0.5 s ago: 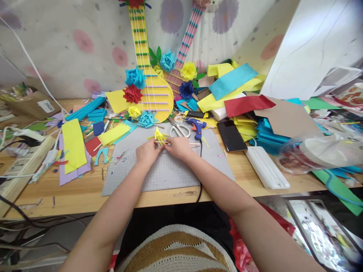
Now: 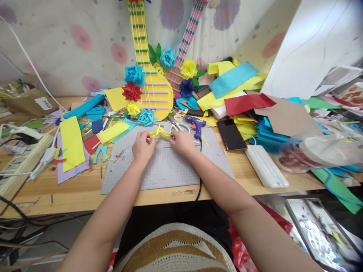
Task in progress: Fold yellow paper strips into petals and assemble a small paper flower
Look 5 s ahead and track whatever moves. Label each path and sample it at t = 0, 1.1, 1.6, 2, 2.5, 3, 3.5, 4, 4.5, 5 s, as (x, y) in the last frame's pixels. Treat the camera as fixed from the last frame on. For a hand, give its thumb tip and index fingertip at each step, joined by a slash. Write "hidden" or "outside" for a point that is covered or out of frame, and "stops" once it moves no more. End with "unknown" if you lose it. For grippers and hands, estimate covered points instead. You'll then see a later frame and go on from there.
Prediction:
left hand: (152, 139)/(152, 138) (161, 140)/(154, 133) (161, 142)/(158, 133) (158, 148)/(163, 139) (158, 146)/(162, 142) (159, 147)/(164, 143) (158, 145)/(161, 141) (159, 144)/(162, 141) (154, 141)/(156, 137) (155, 143)/(158, 139)
right hand: (171, 138)/(172, 139) (164, 139)/(161, 137) (165, 141)/(161, 140) (167, 143)/(164, 144) (166, 142)/(161, 142) (169, 143)/(164, 144) (163, 143)/(163, 142) (163, 142)/(163, 143) (164, 142)/(162, 143) (167, 141)/(162, 141)

